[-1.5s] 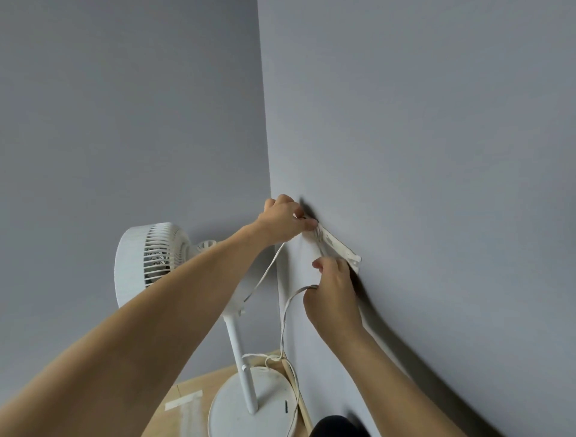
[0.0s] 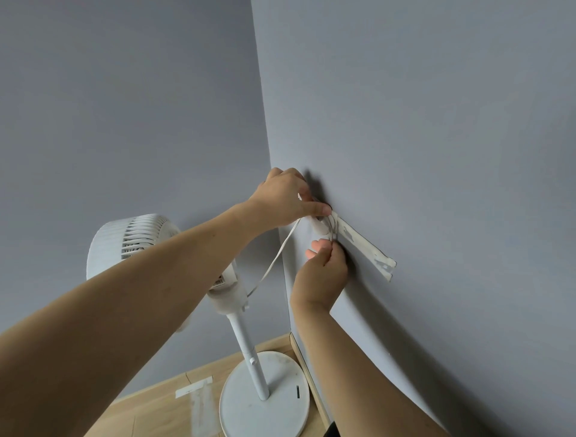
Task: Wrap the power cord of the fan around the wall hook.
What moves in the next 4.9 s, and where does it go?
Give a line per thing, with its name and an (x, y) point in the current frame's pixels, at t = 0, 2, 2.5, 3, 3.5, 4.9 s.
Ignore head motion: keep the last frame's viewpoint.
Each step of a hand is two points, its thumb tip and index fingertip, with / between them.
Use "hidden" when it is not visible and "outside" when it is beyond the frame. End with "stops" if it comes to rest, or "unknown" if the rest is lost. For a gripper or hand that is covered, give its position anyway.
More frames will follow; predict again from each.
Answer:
white fan power cord: (331, 230) (252, 208) (285, 108) (277, 15) (312, 165) (336, 240)
left hand: (332, 206)/(317, 209) (283, 142)/(271, 150) (236, 71)/(241, 66) (239, 2)/(226, 6) (288, 170)/(299, 191) (326, 214)/(309, 211)
right hand: (331, 248)/(314, 242) (265, 224)/(256, 227) (264, 183)/(268, 174) (310, 7)/(305, 41) (350, 171)/(340, 183) (310, 310)/(317, 267)

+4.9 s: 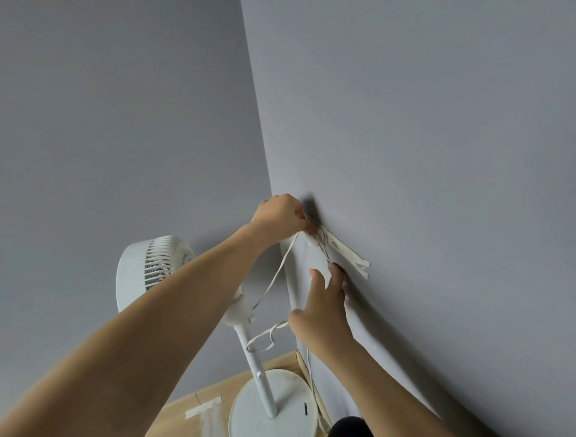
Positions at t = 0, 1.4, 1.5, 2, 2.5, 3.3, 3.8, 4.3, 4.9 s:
white fan power cord: (325, 250) (281, 242) (281, 238) (278, 208) (288, 203) (295, 197) (295, 186) (290, 178) (319, 196)
left hand: (316, 228)/(301, 226) (272, 264)/(270, 264) (276, 262)/(275, 262) (262, 209)/(265, 222) (282, 180)/(274, 191) (285, 169)/(277, 181) (285, 166)/(280, 170) (273, 148)/(275, 149) (301, 180)/(315, 174)
right hand: (304, 310)/(310, 274) (294, 229)/(292, 229) (293, 227)/(291, 227) (297, 242)/(288, 244) (277, 260)/(282, 249) (279, 251)/(281, 246) (261, 214)/(269, 216) (282, 219)/(278, 206) (333, 199)/(323, 229)

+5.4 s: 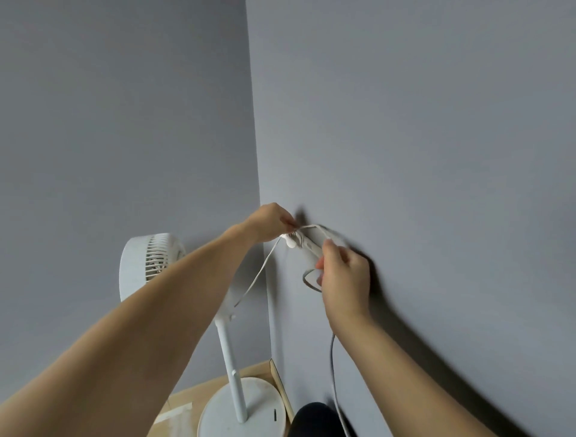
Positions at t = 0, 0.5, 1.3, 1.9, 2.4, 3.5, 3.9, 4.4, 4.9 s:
white fan power cord: (315, 227) (313, 250) (298, 253) (285, 248) (270, 243) (277, 190) (264, 171) (259, 218) (260, 253)
left hand: (292, 230)/(296, 229) (297, 236)/(300, 236) (294, 236)/(290, 228) (246, 238)/(253, 243) (260, 267)/(263, 265) (268, 166)/(267, 164) (243, 166)/(245, 166) (242, 238)/(244, 236) (249, 263)/(248, 258)
right hand: (326, 243)/(315, 266) (311, 262)/(301, 266) (297, 277)/(290, 270) (286, 250)/(278, 252) (279, 244)/(279, 234) (270, 221)/(272, 221) (276, 173)/(262, 173) (281, 207)/(270, 198) (283, 230)/(277, 222)

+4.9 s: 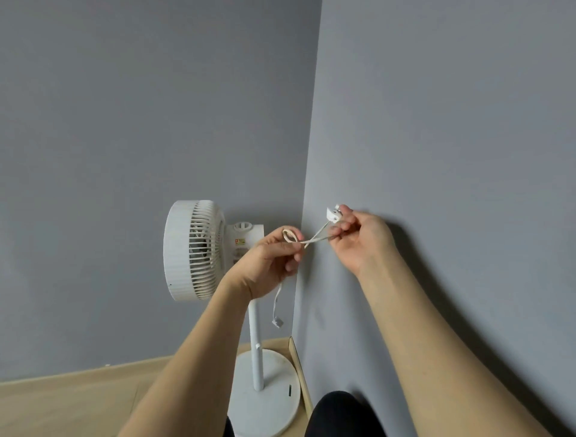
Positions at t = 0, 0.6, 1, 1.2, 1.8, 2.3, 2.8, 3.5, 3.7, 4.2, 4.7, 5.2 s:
white fan power cord: (315, 240) (323, 270) (338, 279) (340, 283) (357, 232) (351, 242) (345, 237) (319, 235) (319, 228) (306, 218) (317, 207) (358, 191)
left hand: (302, 249)/(302, 244) (290, 291)/(293, 300) (315, 309)/(317, 310) (315, 301)/(319, 299) (345, 208)/(345, 216) (348, 216)/(340, 215) (350, 215)/(342, 218) (297, 233)/(306, 232) (306, 239)/(311, 241) (316, 199)/(317, 205) (331, 189)/(332, 191) (323, 196)/(335, 199)
right hand: (343, 218)/(339, 208) (352, 224)/(349, 216) (354, 221)/(346, 214) (352, 224)/(353, 223) (363, 245)/(347, 238) (350, 260)/(338, 257) (343, 253)/(333, 251) (331, 229)/(326, 222) (329, 228)/(328, 221) (310, 246)/(306, 251) (297, 229)/(294, 231) (361, 205)/(343, 215)

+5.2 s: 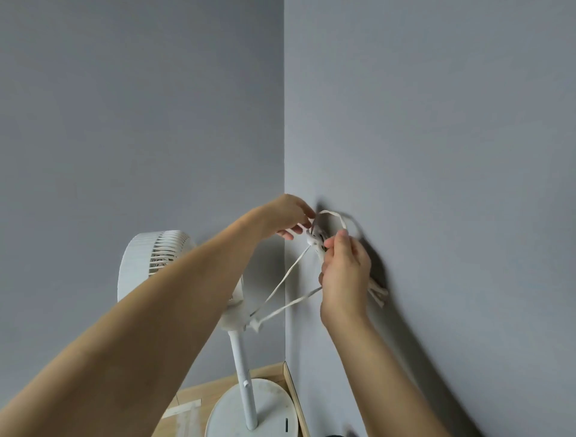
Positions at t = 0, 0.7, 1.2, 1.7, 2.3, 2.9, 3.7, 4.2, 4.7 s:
white fan power cord: (335, 214) (348, 255) (336, 261) (332, 263) (328, 246) (306, 255) (318, 236) (317, 235) (315, 239)
left hand: (300, 217)/(314, 219) (313, 225)/(315, 238) (325, 228)/(320, 230) (329, 241)/(321, 235) (297, 222)/(306, 223) (289, 265)/(294, 268) (305, 209)/(301, 216) (306, 212)/(303, 217) (317, 214)/(316, 221)
right hand: (340, 230)/(320, 245) (365, 288)/(343, 292) (336, 284)/(321, 297) (328, 281)/(319, 293) (324, 269)/(314, 267) (311, 255)/(307, 251) (285, 273)/(283, 272) (268, 255)/(270, 253) (311, 253)/(299, 273)

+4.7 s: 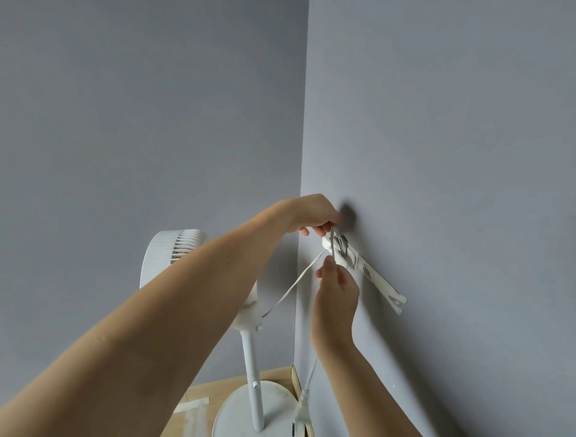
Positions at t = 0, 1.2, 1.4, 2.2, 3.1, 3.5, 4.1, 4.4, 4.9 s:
white fan power cord: (334, 245) (349, 266) (348, 267) (344, 251) (338, 246) (341, 246) (348, 261) stops
left hand: (336, 220)/(334, 227) (348, 246)/(340, 242) (347, 248)/(339, 242) (295, 269)/(305, 269) (310, 225)/(306, 239) (334, 220)/(329, 231) (343, 236)/(334, 241) (344, 238)/(336, 238) (348, 240)/(335, 240)
right hand: (330, 259)/(317, 278) (344, 289)/(334, 289) (344, 282)/(332, 287) (333, 266)/(329, 262) (302, 265)/(306, 269) (299, 279)/(298, 265) (348, 290)/(329, 302) (356, 301)/(336, 306) (346, 283)/(336, 298)

